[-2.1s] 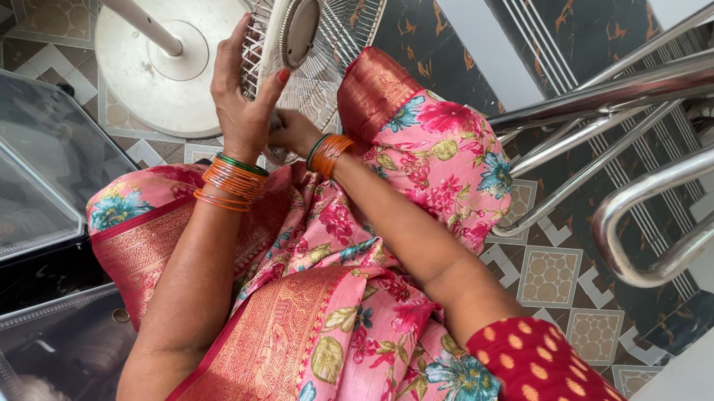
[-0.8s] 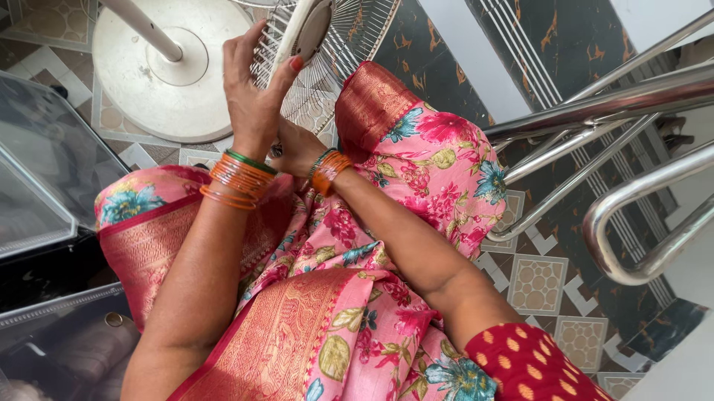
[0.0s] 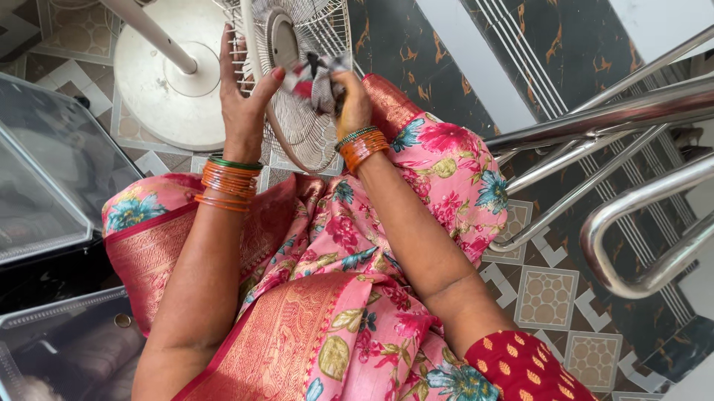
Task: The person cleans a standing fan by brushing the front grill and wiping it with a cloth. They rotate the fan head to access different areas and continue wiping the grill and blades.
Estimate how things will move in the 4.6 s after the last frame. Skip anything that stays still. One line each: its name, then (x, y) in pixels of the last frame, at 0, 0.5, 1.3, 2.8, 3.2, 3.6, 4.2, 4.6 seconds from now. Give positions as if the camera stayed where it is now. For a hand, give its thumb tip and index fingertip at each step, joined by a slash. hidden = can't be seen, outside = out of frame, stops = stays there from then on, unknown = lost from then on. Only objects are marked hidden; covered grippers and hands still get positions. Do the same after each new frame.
white wire fan grill with solid round hub: (286, 47) (299, 51) (305, 66) (293, 54) (311, 58) (298, 57) (308, 53) (299, 61)
grey, black and red patterned cloth: (318, 80) (277, 143) (292, 134) (294, 96) (295, 96) (297, 95) (300, 95) (292, 104)
left hand: (283, 73)/(225, 22) (280, 90)/(233, 38) (274, 81)/(238, 43) (275, 70)/(232, 36) (299, 87)/(264, 43) (301, 91)/(247, 26) (307, 86)/(253, 32) (285, 69)/(246, 31)
right hand: (342, 79)/(329, 82) (279, 151)/(271, 142) (288, 131)/(285, 126) (290, 109)/(293, 97) (279, 161)/(283, 152) (289, 120)/(292, 115) (289, 107)/(292, 97) (288, 132)/(274, 121)

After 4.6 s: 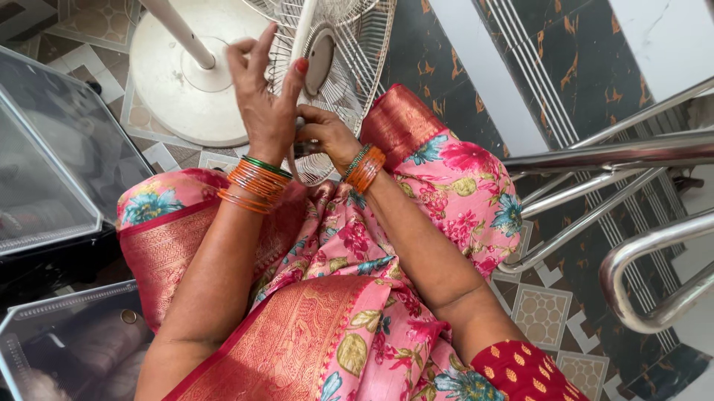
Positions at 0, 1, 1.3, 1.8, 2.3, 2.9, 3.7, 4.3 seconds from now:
white wire fan grill with solid round hub: (321, 61) (328, 80) (323, 85) (324, 84) (324, 85) (324, 88) (307, 87) (316, 70)
grey, black and red patterned cloth: (306, 102) (286, 122) (324, 91) (296, 129) hidden hidden (272, 151) (318, 93)
left hand: (306, 69)/(270, 26) (279, 87)/(257, 55) (290, 94)/(259, 62) (287, 86)/(259, 51) (278, 84)/(256, 58) (282, 95)/(257, 65) (265, 110)/(228, 80) (293, 127)/(243, 81)
right hand: (301, 131)/(288, 119) (283, 125)/(279, 113) (325, 98)/(327, 86) (297, 120)/(293, 113) (286, 155)/(272, 144) (284, 125)/(273, 109) (270, 145)/(263, 124) (325, 104)/(328, 90)

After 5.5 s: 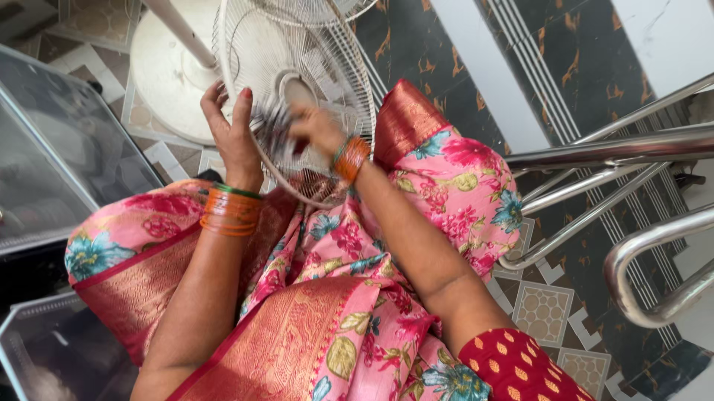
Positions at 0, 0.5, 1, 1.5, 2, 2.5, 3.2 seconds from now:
white wire fan grill with solid round hub: (297, 91) (295, 96) (301, 108) (292, 107) (287, 115) (280, 97) (304, 103)
grey, black and red patterned cloth: (276, 125) hidden hidden hidden (297, 88) (372, 45) (271, 148)
left hand: (243, 89)/(219, 75) (264, 119)/(211, 77) (322, 157)/(261, 87) (297, 122)/(246, 92) (288, 135)/(236, 101) (244, 109)/(198, 72) (235, 100)/(223, 81)
right hand: (292, 133)/(284, 116) (269, 163)/(250, 142) (285, 140)/(290, 134) (277, 149)/(277, 156) (304, 103)/(298, 83) (370, 49)/(378, 30) (279, 154)/(266, 143)

